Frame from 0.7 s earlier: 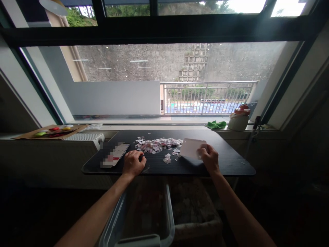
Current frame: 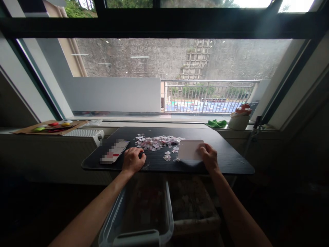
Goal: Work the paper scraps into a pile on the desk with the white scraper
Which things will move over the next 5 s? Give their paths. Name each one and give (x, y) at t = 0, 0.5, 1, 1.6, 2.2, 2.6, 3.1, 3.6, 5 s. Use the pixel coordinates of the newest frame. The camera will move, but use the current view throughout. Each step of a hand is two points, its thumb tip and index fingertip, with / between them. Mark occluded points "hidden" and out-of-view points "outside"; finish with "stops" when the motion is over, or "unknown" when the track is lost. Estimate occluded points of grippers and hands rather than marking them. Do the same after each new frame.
white plastic scraper: (190, 151) (190, 152) (194, 154) (198, 151) (196, 154) (198, 154) (191, 155) (191, 154) (193, 158)
small white paper scrap: (177, 160) (178, 163) (181, 165) (182, 165) (182, 165) (183, 162) (174, 162) (175, 162) (179, 169)
left hand: (143, 154)/(144, 153) (143, 153)/(144, 153) (144, 154)/(144, 153) (144, 154)/(144, 153) (144, 154)/(144, 153) (144, 154)/(144, 153) (144, 154)/(144, 153) (145, 155)/(145, 154) (152, 154)/(152, 151)
right hand: (201, 147)/(198, 146) (200, 147)/(197, 147) (206, 150)/(202, 150) (209, 149)/(206, 148) (208, 152)/(205, 149) (211, 153)/(208, 150) (201, 154)/(199, 154) (200, 152)/(199, 152) (203, 155)/(200, 155)

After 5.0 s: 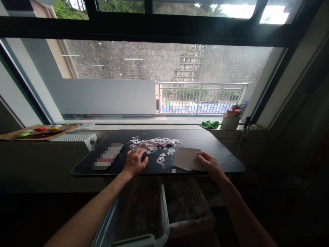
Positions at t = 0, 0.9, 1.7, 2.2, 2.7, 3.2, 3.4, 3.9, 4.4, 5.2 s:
white plastic scraper: (188, 158) (186, 161) (181, 159) (172, 162) (167, 165) (177, 152) (175, 155) (172, 157) (175, 155) (175, 155)
small white paper scrap: hidden hidden hidden hidden hidden hidden hidden (155, 169) (153, 167) (150, 164)
left hand: (147, 157)/(147, 153) (146, 157)/(146, 154) (147, 158)/(146, 153) (147, 158)/(146, 154) (147, 158)/(147, 154) (147, 158)/(146, 154) (146, 158)/(146, 154) (146, 158)/(146, 154) (157, 169)/(156, 167) (150, 158)/(150, 160)
right hand: (197, 155)/(194, 156) (195, 156)/(193, 157) (189, 156)/(188, 155) (182, 158)/(181, 158) (176, 159)/(175, 159) (186, 151)/(185, 150) stops

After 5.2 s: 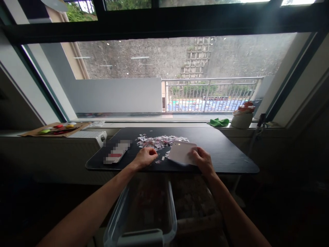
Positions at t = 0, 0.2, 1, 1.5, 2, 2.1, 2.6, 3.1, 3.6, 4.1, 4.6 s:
white plastic scraper: (182, 153) (182, 153) (184, 153) (177, 149) (191, 154) (190, 152) (191, 156) (195, 158) (168, 154) stops
small white paper scrap: hidden hidden hidden (168, 159) (178, 167) (179, 165) (180, 170) hidden hidden hidden hidden
left hand: (157, 155)/(157, 157) (158, 152)/(156, 157) (149, 156)/(151, 155) stops
right hand: (192, 150)/(190, 149) (191, 150)/(190, 150) (195, 151)/(193, 149) (186, 148)/(185, 147) (201, 149)/(198, 148) (201, 148)/(198, 147) (201, 151)/(198, 151) (204, 152)/(201, 153) (178, 149)/(177, 150) stops

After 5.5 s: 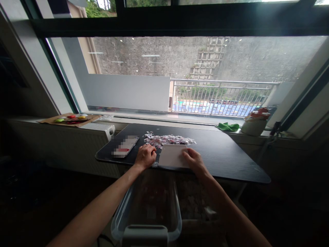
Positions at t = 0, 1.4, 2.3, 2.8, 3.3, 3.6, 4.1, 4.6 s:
white plastic scraper: (173, 156) (171, 156) (175, 152) (173, 151) (173, 150) (168, 155) (171, 155) (192, 149)
right hand: (182, 152)/(180, 152) (180, 152)/(179, 152) (184, 150)/(182, 150) (182, 150)/(181, 150) (181, 151)/(180, 149) (177, 154)/(175, 150) (179, 155)/(177, 152) (204, 148)/(201, 146)

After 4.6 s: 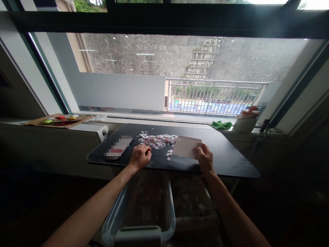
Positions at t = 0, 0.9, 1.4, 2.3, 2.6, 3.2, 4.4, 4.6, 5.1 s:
left hand: (150, 151)/(151, 152) (150, 152)/(152, 153) (150, 153)/(152, 154) (150, 153)/(152, 154) (150, 153)/(152, 154) (150, 153)/(151, 154) (150, 152)/(152, 153) (153, 154)/(155, 155) (165, 162)/(169, 159)

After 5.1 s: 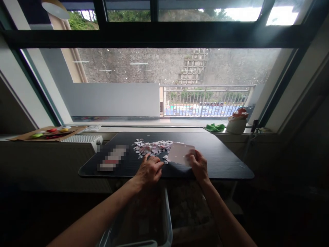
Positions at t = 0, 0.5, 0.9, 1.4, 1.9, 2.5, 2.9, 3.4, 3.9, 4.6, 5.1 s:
white plastic scraper: (181, 154) (181, 153) (180, 157) (173, 159) (172, 159) (171, 161) (170, 164) (168, 164) (166, 165) (183, 154) (180, 154)
small white paper scrap: hidden (165, 158) (159, 167) (158, 168) (157, 169) (154, 172) (154, 173) (152, 174) (150, 176) hidden hidden
left hand: (161, 170)/(164, 166) (162, 170)/(167, 165) (147, 158)/(149, 157) (144, 162)/(146, 161) stops
right hand: (190, 155)/(188, 151) (190, 154)/(189, 151) (192, 156)/(189, 153) (184, 157)/(182, 155) (181, 157)/(180, 155) (181, 158)/(179, 156) (181, 160)/(178, 158) (179, 162)/(176, 158) (176, 164)/(173, 162) (194, 153)/(192, 149) (191, 153)/(189, 149)

